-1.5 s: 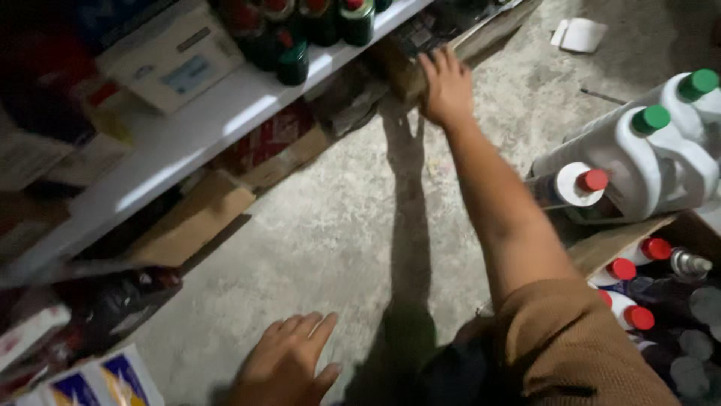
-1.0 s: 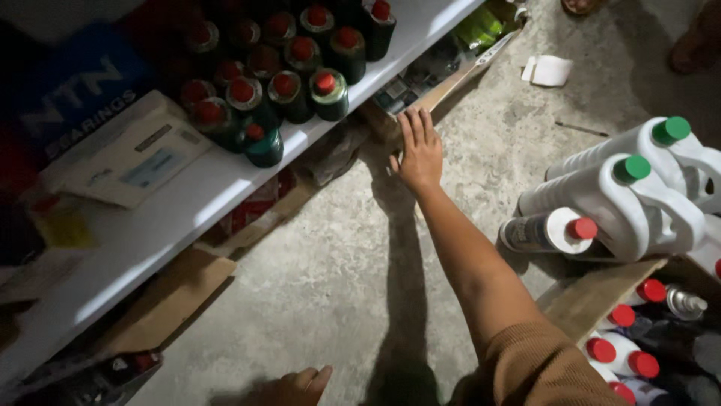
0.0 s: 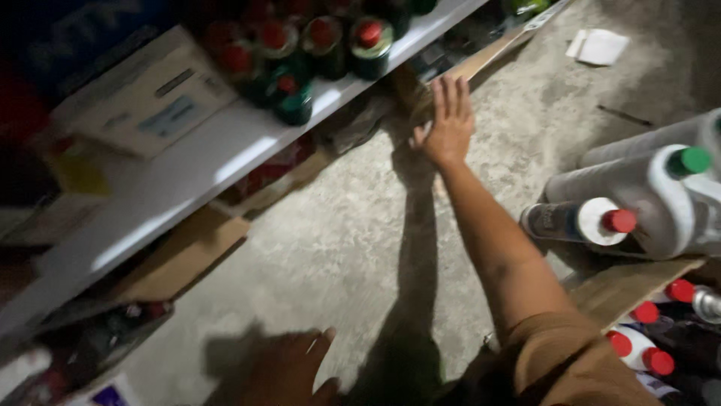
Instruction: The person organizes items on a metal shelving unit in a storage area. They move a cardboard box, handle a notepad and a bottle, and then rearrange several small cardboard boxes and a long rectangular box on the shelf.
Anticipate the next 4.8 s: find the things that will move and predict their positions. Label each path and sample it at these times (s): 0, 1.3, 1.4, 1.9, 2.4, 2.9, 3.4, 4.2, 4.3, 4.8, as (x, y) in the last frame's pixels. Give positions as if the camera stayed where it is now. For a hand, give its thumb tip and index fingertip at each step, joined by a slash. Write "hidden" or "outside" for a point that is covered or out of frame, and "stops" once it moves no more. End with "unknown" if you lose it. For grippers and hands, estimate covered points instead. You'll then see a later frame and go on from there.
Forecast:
left hand: (336, 383)/(329, 330) (317, 369)/(316, 345) (315, 365)/(312, 344) (327, 365)/(330, 332) (322, 353)/(324, 323) (322, 369)/(322, 334) (329, 397)/(318, 346) outside/(315, 361) stops
right hand: (418, 130)/(439, 80) (254, 247)/(219, 207) (247, 238)/(224, 204) (296, 241)/(258, 195) (296, 231)/(263, 186) (298, 230)/(266, 184) (302, 225)/(273, 182) (304, 220)/(277, 182) (305, 220)/(278, 181) (310, 220)/(281, 182)

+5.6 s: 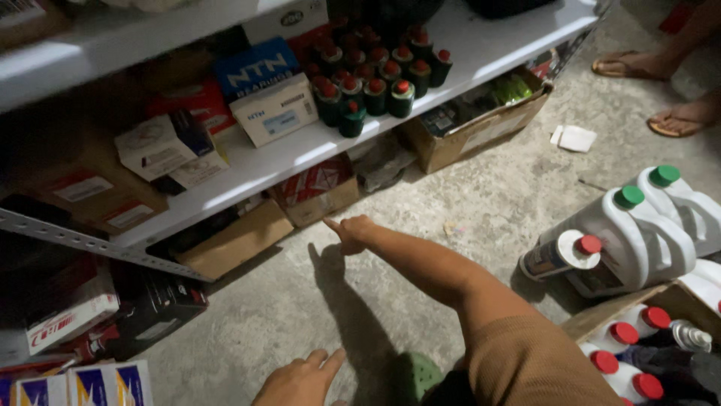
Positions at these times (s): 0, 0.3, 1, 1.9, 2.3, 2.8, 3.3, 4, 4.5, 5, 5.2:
left hand: (341, 402)/(335, 352) (341, 387)/(338, 346) (336, 382)/(336, 346) outside/(336, 354) outside/(338, 354) outside/(337, 357) outside/(340, 351) (337, 401)/(337, 351) (315, 380)/(309, 335) (307, 387)/(299, 345) (300, 310)/(290, 279)
right hand: (342, 252)/(324, 217) (342, 251)/(325, 216) (338, 254)/(324, 217) (343, 253)/(329, 219) (343, 253)/(330, 221) (344, 253)/(329, 220) (344, 252)/(329, 221) (339, 261)/(331, 236) (287, 242)/(288, 227) (270, 250)/(263, 233) (291, 264)/(282, 250)

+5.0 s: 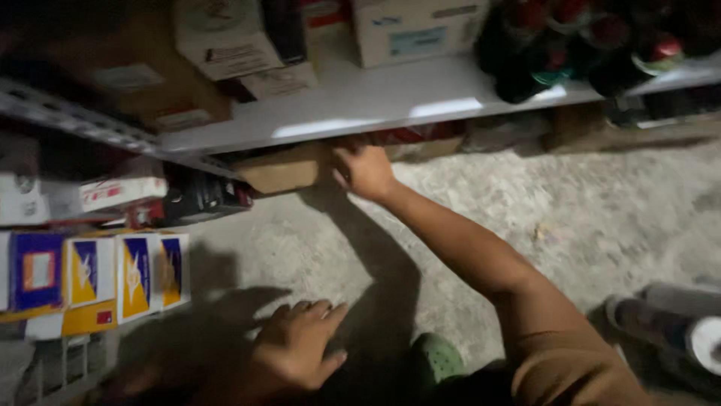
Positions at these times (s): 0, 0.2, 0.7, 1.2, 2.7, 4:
left hand: (343, 348)/(344, 296) (358, 269)/(355, 226) (455, 243)/(453, 214) (485, 286)/(475, 253) unknown
right hand: (338, 173)/(336, 151) (358, 205)/(354, 186) (471, 240)/(484, 219) (563, 238)/(577, 217) unknown

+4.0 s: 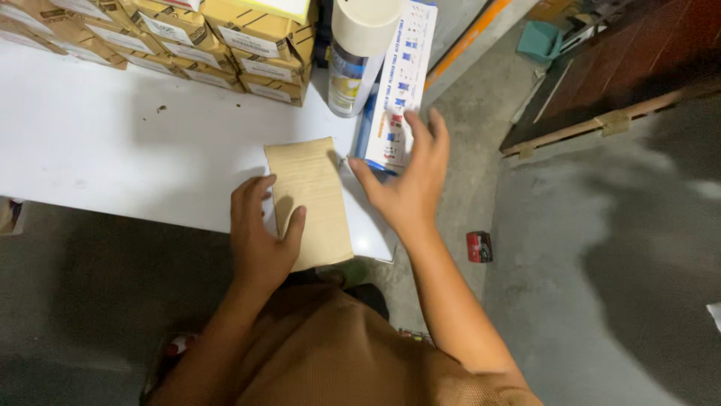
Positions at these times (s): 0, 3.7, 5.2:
tan paper notepad: (309, 203) (313, 203) (351, 183)
cream spray bottle with black cap: (358, 54) hidden (444, 178)
left hand: (301, 211)/(273, 175) (313, 269)/(319, 229) (345, 257)/(358, 237)

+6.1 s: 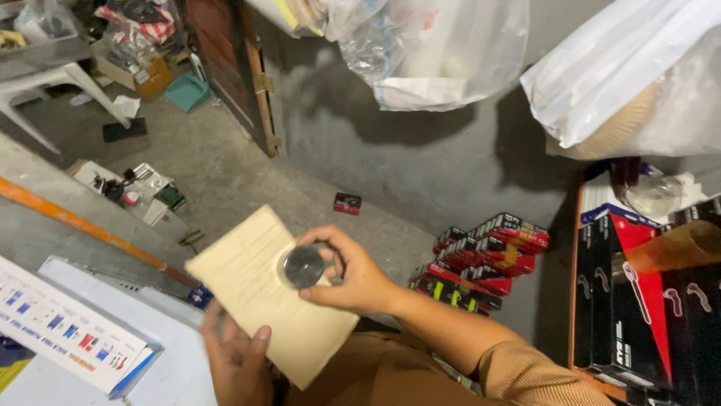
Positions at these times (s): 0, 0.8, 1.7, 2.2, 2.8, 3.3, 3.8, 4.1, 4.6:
tan paper notepad: (270, 295) (215, 362) (242, 362) (222, 296) (290, 252) (257, 238) (74, 182) hidden hidden
left hand: (272, 328)/(230, 297) (217, 384)/(196, 372) (247, 378)/(230, 376) (244, 313)/(215, 312) (260, 316)/(256, 304) (229, 388)/(221, 376) (285, 330)/(280, 333) (262, 311)/(250, 322) (138, 377)/outside
right hand: (303, 294)/(301, 243) (385, 317)/(392, 302) (252, 259)/(254, 268) (310, 288)/(286, 263) (324, 240)/(319, 235) (271, 233)/(272, 229) (98, 193)/(94, 174) (214, 257)/(204, 253) (134, 243)/(132, 243)

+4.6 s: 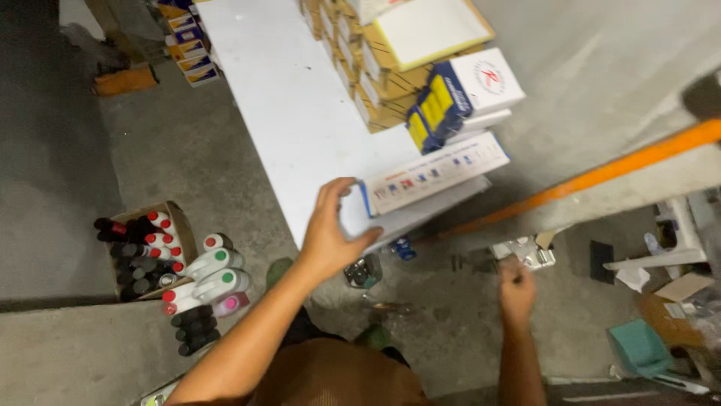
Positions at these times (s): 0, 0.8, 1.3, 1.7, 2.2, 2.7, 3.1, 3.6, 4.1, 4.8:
stacked pair of small brown labelled boxes: (312, 20) (312, 20) (312, 20) (312, 20) outside (321, 1) outside outside outside outside
left hand: (376, 230)/(349, 180) (265, 141)/(244, 100) (197, 57)/(163, 30) (261, 42)/(242, 3) (325, 6)/outside (326, 15)/outside (323, 6)/outside (322, 4)/outside (314, 0)/outside (284, 13)/outside
right hand: (503, 262)/(504, 259) (390, 225)/(421, 219) (352, 195)/(376, 185) (270, 112)/(298, 94) (273, 130)/(294, 119) (270, 130)/(287, 119) (270, 130)/(285, 120) (270, 130)/(284, 121) (282, 115)/(294, 106) (281, 110)/(293, 104)

